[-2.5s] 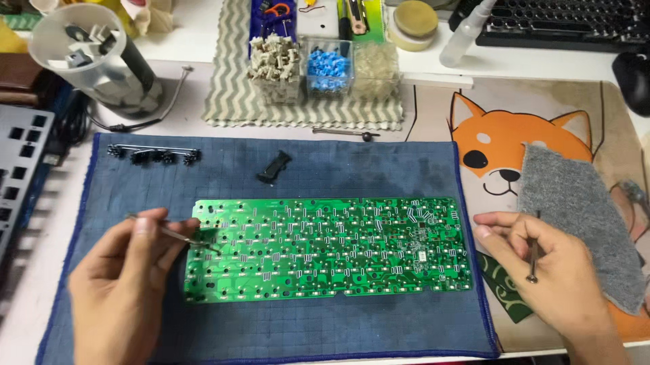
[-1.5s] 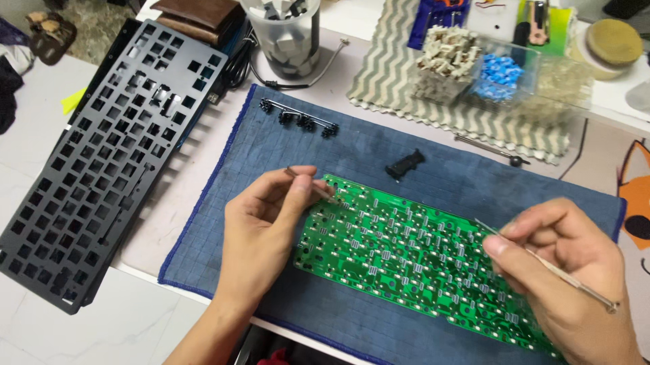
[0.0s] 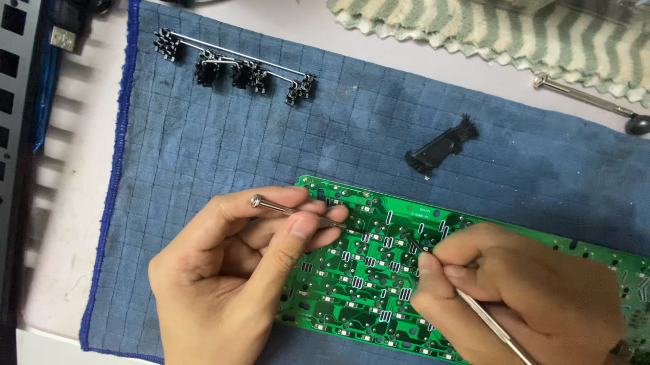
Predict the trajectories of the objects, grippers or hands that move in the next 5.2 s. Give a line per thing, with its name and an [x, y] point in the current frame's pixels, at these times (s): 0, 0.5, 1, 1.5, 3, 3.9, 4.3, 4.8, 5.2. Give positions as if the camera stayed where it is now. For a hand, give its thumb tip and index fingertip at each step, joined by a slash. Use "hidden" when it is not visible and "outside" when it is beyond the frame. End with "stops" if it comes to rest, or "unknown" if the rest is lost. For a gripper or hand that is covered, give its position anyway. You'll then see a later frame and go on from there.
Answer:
long silver precision screwdriver: [475, 308] [470, 301] [484, 305] [622, 172] [533, 256] outside [540, 248] [456, 286] [451, 287]
small black fabric scrap: [442, 146] [442, 146] [442, 146] [442, 146] [458, 210] [468, 129] stops
left hand: [314, 223]/[302, 204] [314, 221]/[303, 205] [311, 220]/[302, 207] [314, 223]/[306, 204] [313, 226]/[307, 204] [314, 226]/[307, 207] [312, 228]/[305, 206] [303, 233]/[298, 215] [298, 234]/[297, 205]
right hand: [426, 255]/[444, 283] [416, 249]/[469, 285] [432, 253]/[466, 288] [477, 161]/[501, 157] [440, 214]/[526, 286] [506, 152]/[603, 228] [505, 202]/[471, 187] [404, 260]/[457, 294] [398, 255]/[456, 297]

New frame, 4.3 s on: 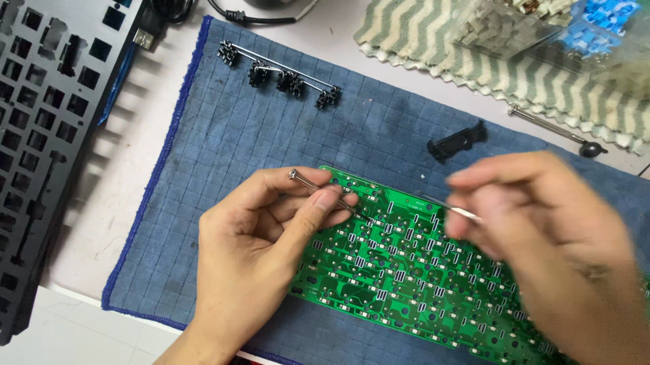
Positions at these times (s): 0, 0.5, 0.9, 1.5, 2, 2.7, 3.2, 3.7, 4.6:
long silver precision screwdriver: [508, 233] [443, 261] [439, 262] [435, 264] [434, 264] [445, 267] [444, 266] [443, 261] [447, 266]
right hand: [482, 196]/[457, 186] [401, 243]/[443, 266] [397, 238]/[442, 268] [392, 240]/[444, 271] [392, 236]/[451, 273] [398, 242]/[458, 274] [398, 241]/[458, 273] [399, 230]/[450, 269] [401, 233]/[455, 274]

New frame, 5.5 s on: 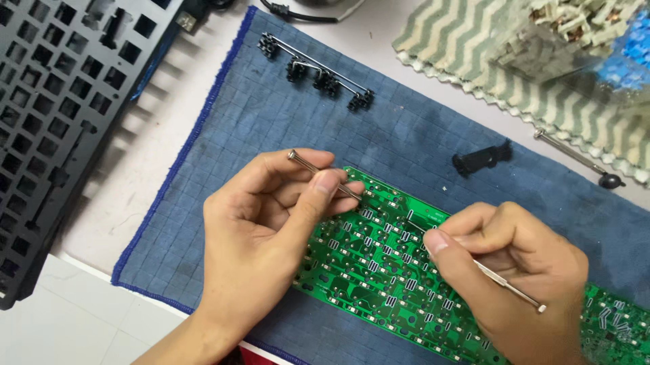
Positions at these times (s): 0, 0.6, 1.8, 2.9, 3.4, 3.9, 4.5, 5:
long silver precision screwdriver: [477, 265] [443, 275] [452, 262] [456, 254] [448, 249] [453, 254] [458, 271] [448, 267]
left hand: [333, 181]/[332, 166] [334, 190]/[337, 169] stops
right hand: [435, 237]/[480, 275] [394, 244]/[436, 271] [399, 240]/[444, 248] [410, 239]/[446, 245] [411, 234]/[432, 241] [413, 236]/[444, 252] [417, 238]/[465, 272] [404, 234]/[449, 264]

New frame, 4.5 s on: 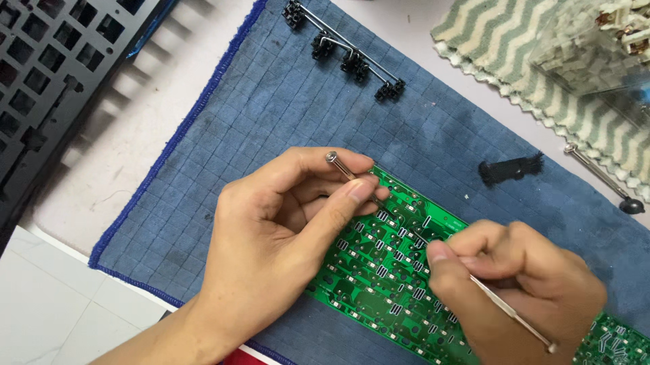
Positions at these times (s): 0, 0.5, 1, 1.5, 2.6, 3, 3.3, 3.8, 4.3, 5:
long silver precision screwdriver: [479, 288] [468, 282] [466, 275] [467, 274] [466, 274] [465, 272] [463, 272] [461, 271] [459, 272] [468, 276]
right hand: [435, 247]/[488, 290] [420, 241]/[470, 279] [421, 235]/[462, 272] [417, 235]/[472, 275] [422, 232]/[472, 275] [418, 224]/[462, 272] [413, 224]/[457, 267] [415, 223]/[466, 269] [411, 226]/[461, 272] [428, 222]/[466, 277]

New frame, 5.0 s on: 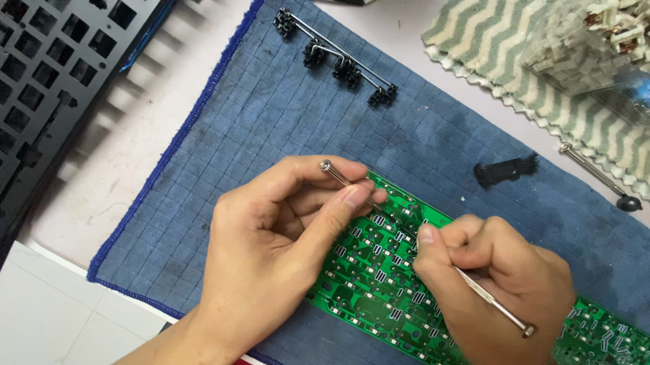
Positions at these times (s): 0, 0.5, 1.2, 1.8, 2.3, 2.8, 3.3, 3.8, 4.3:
long silver precision screwdriver: [466, 279] [464, 283] [463, 284] [463, 283] [464, 283] [460, 284] [456, 281] [454, 285] [458, 287]
right hand: [426, 226]/[465, 281] [421, 228]/[467, 288] [422, 231]/[466, 286] [420, 232]/[471, 285] [422, 233]/[468, 287] [421, 232]/[431, 253] [426, 231]/[414, 233] [427, 242]/[410, 236] [426, 238]/[415, 253]

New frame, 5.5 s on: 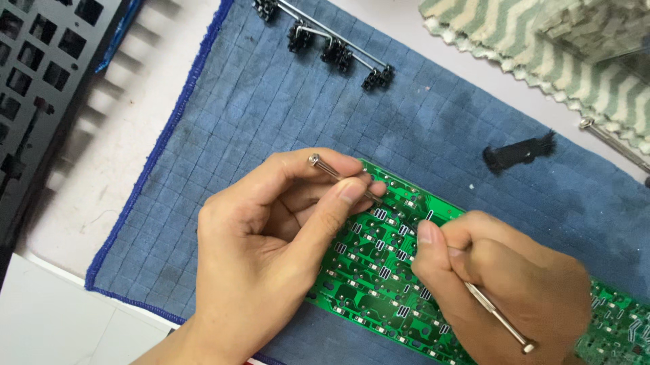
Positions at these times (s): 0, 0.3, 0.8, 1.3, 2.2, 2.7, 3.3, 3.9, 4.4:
small silver precision screwdriver: [351, 185] [351, 186] [354, 186] [340, 200] [356, 196] [350, 202] [340, 195] [354, 195] [357, 168]
long silver precision screwdriver: [469, 286] [496, 291] [624, 214] [510, 343] [500, 338] [489, 274] [601, 240] [607, 303] [544, 267]
small black fabric scrap: [518, 153] [518, 153] [518, 153] [422, 243] [408, 215] [417, 179] [469, 168] [496, 150] [496, 150]
left hand: [357, 192]/[358, 174] [359, 193]/[359, 175] [362, 192]/[364, 171] [348, 202]/[353, 181] [363, 202]/[359, 198] [358, 204]/[358, 191] [352, 197]/[350, 174] [361, 197]/[358, 183] [371, 181]/[367, 165]
right hand: [430, 237]/[448, 281] [449, 226]/[463, 264] [522, 198]/[586, 221] [444, 313]/[504, 361] [456, 300]/[495, 337] [487, 245]/[488, 287] [506, 193]/[594, 258] [538, 233]/[558, 204] [489, 227]/[464, 222]

